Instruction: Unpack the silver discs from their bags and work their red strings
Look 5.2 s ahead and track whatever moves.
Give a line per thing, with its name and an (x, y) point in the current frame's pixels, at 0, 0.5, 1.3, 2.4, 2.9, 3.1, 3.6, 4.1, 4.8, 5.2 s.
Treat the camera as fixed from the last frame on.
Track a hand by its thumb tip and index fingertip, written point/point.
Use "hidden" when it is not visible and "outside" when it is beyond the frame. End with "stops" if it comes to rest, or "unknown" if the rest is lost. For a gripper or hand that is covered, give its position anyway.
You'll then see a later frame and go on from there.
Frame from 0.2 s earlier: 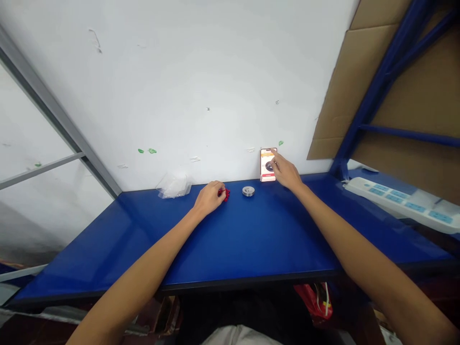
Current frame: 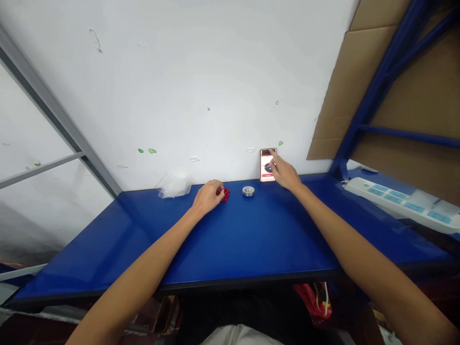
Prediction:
silver disc: (269, 168) (271, 168) (272, 169) (265, 170) (264, 170) (266, 167) (257, 172) (236, 187) (237, 194) (236, 197)
short red string piece: hidden hidden hidden hidden hidden hidden hidden (225, 188) (235, 193) (236, 196)
right hand: (272, 165)/(266, 165) (275, 164)/(269, 161) (276, 164)/(270, 163) (269, 166)/(266, 168) (268, 166)/(265, 169) (270, 165)/(267, 168) (260, 166)/(260, 172) (241, 188)/(239, 189) (243, 193)/(236, 196) (243, 194)/(236, 200)

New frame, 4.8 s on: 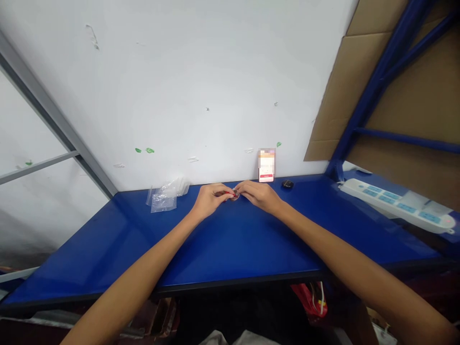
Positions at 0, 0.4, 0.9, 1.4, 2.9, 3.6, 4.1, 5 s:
left hand: (234, 195)/(236, 195) (234, 197)/(237, 199) (234, 202)/(236, 202) (236, 200)/(231, 196) (233, 191)/(231, 196) (234, 194)/(231, 202) stops
right hand: (242, 194)/(235, 196) (242, 194)/(234, 200) (237, 199)/(237, 196) (235, 203)/(239, 191) (237, 194)/(236, 190) (244, 186)/(243, 175) (267, 166)/(269, 151) (269, 167)/(271, 149)

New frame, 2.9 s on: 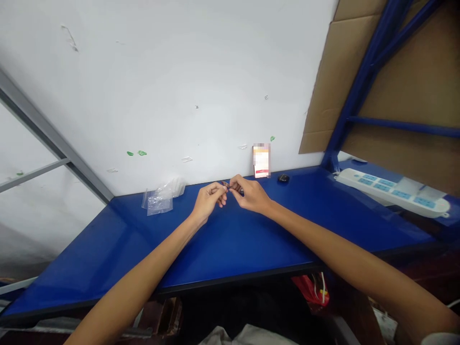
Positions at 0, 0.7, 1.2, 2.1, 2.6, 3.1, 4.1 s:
silver disc: (226, 188) (228, 191) (232, 191) (235, 193) (235, 193) (236, 193) (229, 192)
left hand: (228, 189)/(226, 194) (229, 191)/(228, 200) (231, 193)/(227, 202) (232, 196)/(227, 204) (232, 196)/(227, 204) (231, 196)/(226, 204) (226, 194)/(223, 202)
right hand: (232, 192)/(231, 188) (239, 183)/(238, 172) (262, 162)/(263, 147) (264, 162)/(265, 144) (267, 163)/(263, 151) (269, 163)/(265, 155) (230, 201)/(222, 188)

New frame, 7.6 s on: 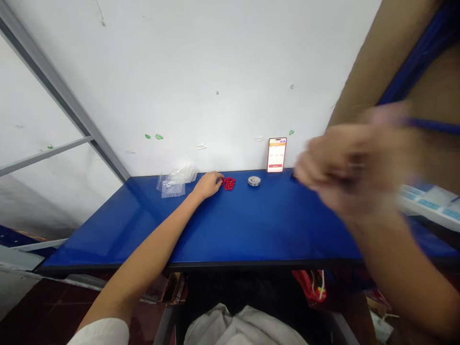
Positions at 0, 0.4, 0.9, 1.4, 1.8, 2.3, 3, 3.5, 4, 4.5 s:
silver disc: hidden (253, 181) (243, 184) (242, 182) (241, 183) (242, 183) (242, 184) (242, 182) (240, 183) (240, 186)
short red string piece: hidden hidden (224, 175) (237, 180) stops
left hand: (221, 181)/(225, 179) (218, 181)/(223, 179) (223, 178)/(225, 177) (239, 181)/(239, 181) (241, 184)/(241, 180) (239, 182)/(239, 183) (240, 185)/(242, 185) (241, 184)/(242, 185) (243, 184)/(241, 184) (239, 180)/(241, 179)

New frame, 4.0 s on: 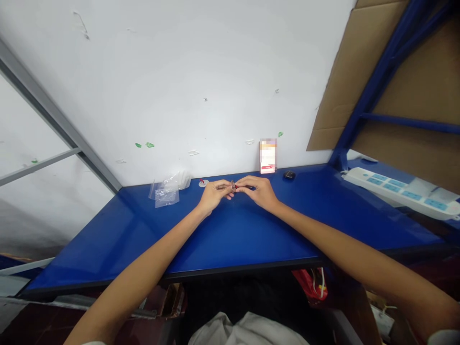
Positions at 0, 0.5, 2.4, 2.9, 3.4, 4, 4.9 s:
silver disc: (234, 187) (233, 189) (206, 183) (213, 177) (211, 182) hidden hidden
left hand: (236, 187)/(235, 187) (233, 183)/(234, 182) (213, 187)/(207, 184) (214, 187)/(210, 182) (215, 184)/(214, 180) (218, 184)/(220, 184) (217, 178)/(221, 178)

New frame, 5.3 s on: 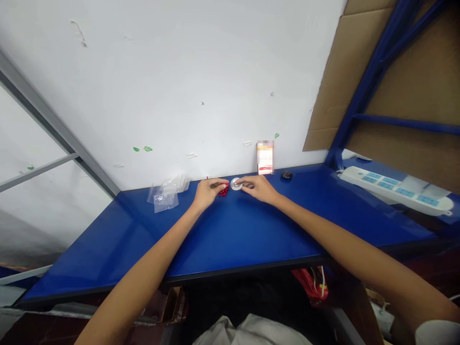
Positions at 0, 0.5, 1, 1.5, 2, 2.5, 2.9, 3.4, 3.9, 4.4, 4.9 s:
silver disc: (236, 184) (233, 184) (236, 186) (237, 187) (236, 187) (235, 189) (233, 188) (233, 187) (233, 186) (236, 195) (198, 179)
short red string piece: (228, 183) (226, 182) (226, 181) (227, 184) (232, 183) (233, 185) (231, 186) (233, 186) (231, 185) (235, 192) hidden
left hand: (227, 186)/(229, 183) (227, 181)/(227, 183) (226, 181)/(226, 179) (228, 183)/(223, 185) (232, 186)/(235, 184) (230, 189)/(232, 188) (230, 189)/(231, 189) (235, 188)/(233, 189) (231, 185)/(232, 187) (236, 192)/(237, 193) (201, 179)/(201, 180)
right hand: (242, 188)/(234, 185) (236, 189)/(232, 184) (239, 189)/(236, 186) (238, 189)/(242, 186) (236, 188)/(242, 181) (233, 190)/(237, 183) (234, 190)/(233, 184) (235, 189)/(233, 186) (239, 187)/(237, 186) stops

